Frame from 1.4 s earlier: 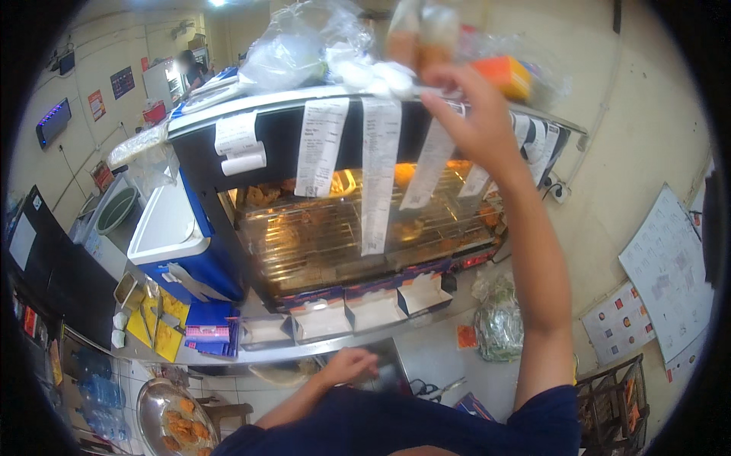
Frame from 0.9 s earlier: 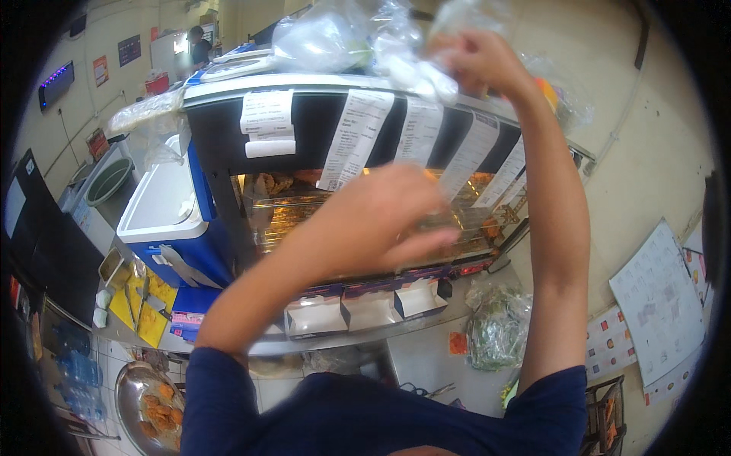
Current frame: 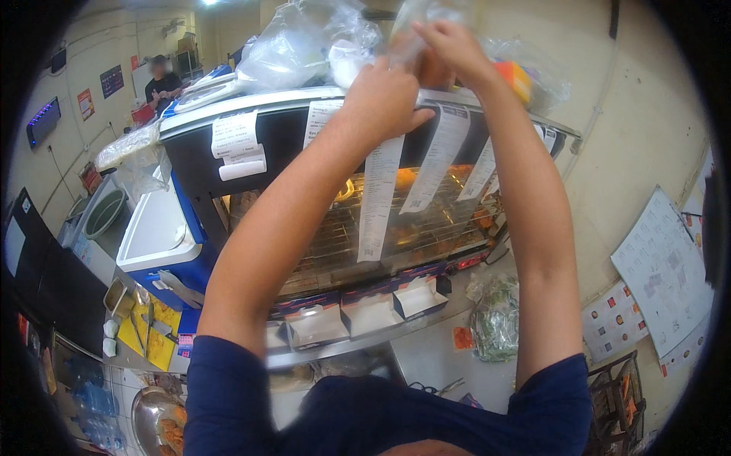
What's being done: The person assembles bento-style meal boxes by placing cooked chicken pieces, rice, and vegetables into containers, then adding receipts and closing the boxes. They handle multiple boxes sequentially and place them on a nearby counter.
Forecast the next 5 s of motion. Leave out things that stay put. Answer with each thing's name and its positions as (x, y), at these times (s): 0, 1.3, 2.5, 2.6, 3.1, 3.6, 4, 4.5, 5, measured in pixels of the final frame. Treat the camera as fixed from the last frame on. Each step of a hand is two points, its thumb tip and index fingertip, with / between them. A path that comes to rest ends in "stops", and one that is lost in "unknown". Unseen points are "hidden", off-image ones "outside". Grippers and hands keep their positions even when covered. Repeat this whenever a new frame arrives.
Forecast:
clear plastic glove: hidden (578, 119) outside outside (334, 453) outside outside outside outside
left hand: (425, 114)/(399, 87) (550, 181)/(513, 160) outside outside outside (265, 450)/(268, 451) outside outside outside
right hand: (414, 27)/(421, 43) (666, 200)/(656, 178) (402, 412)/(398, 408) (389, 410)/(386, 405) (385, 423)/(377, 421) (367, 452)/(375, 446) outside outside outside

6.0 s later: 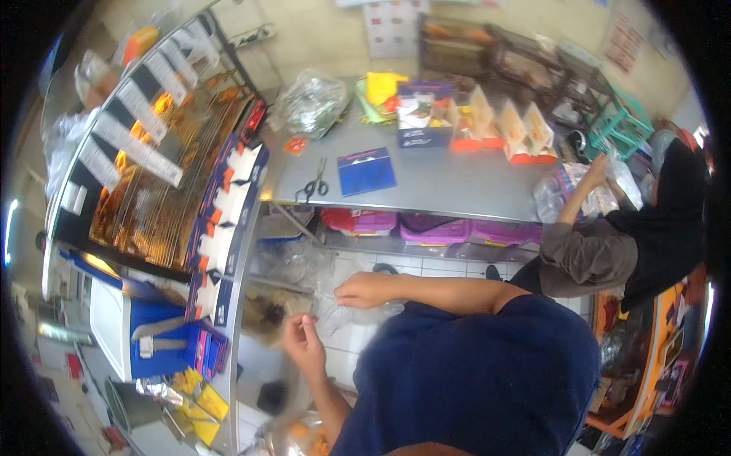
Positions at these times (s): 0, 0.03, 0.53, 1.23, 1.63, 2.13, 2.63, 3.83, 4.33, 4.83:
clear plastic glove: (328, 306) (328, 307) (328, 286) (306, 290) (284, 279) (291, 222) (277, 156) (282, 196) (258, 288) (264, 275)
white paper receipt: (206, 41) (206, 41) (206, 41) (206, 41) (206, 41) (206, 41) (206, 41) (206, 41) (206, 41) (195, 27)
left hand: (312, 312)/(313, 316) (312, 314)/(314, 317) (351, 299)/(343, 299) (291, 298)/(302, 277) (267, 277)/(270, 267) (248, 217)/(274, 179) (240, 171)/(262, 130) (263, 190)/(289, 183) (236, 286)/(256, 276) (245, 273)/(263, 264)
right hand: (341, 304)/(349, 300) (338, 309)/(345, 304) (340, 282)/(345, 281) (323, 310)/(324, 305) (318, 299)/(320, 295) (309, 222)/(292, 219) (288, 232)/(286, 234) (245, 53)/(245, 59) (202, 19)/(211, 16) (207, 22)/(202, 25)

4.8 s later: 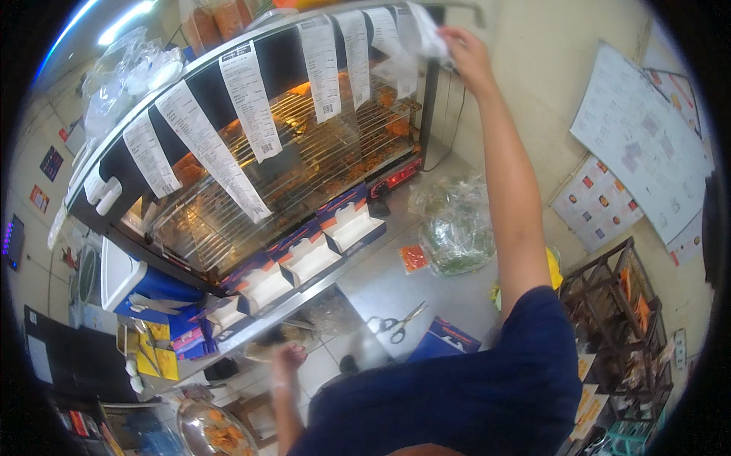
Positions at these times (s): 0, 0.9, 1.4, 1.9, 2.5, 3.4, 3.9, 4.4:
clear plastic glove: (287, 360) (319, 324) (316, 368) (333, 329) (325, 350) (300, 430) (309, 431) (339, 390)
white paper receipt: (427, 32) (357, 250) (355, 333) (379, 302) (367, 316) (321, 435) (323, 434) (351, 390)
left hand: (272, 346)/(295, 346) (349, 303)/(337, 282) (341, 359)/(341, 359) (362, 323)/(359, 323) (351, 346)/(352, 340) (297, 411)/(309, 409) (301, 416)/(307, 413) (337, 374)/(344, 371)
right hand: (446, 35)/(436, 34) (362, 272)/(357, 237) (356, 316)/(353, 296) (390, 290)/(394, 267) (368, 309)/(374, 282) (317, 434)/(321, 432) (345, 423)/(350, 421) (434, 330)/(448, 328)

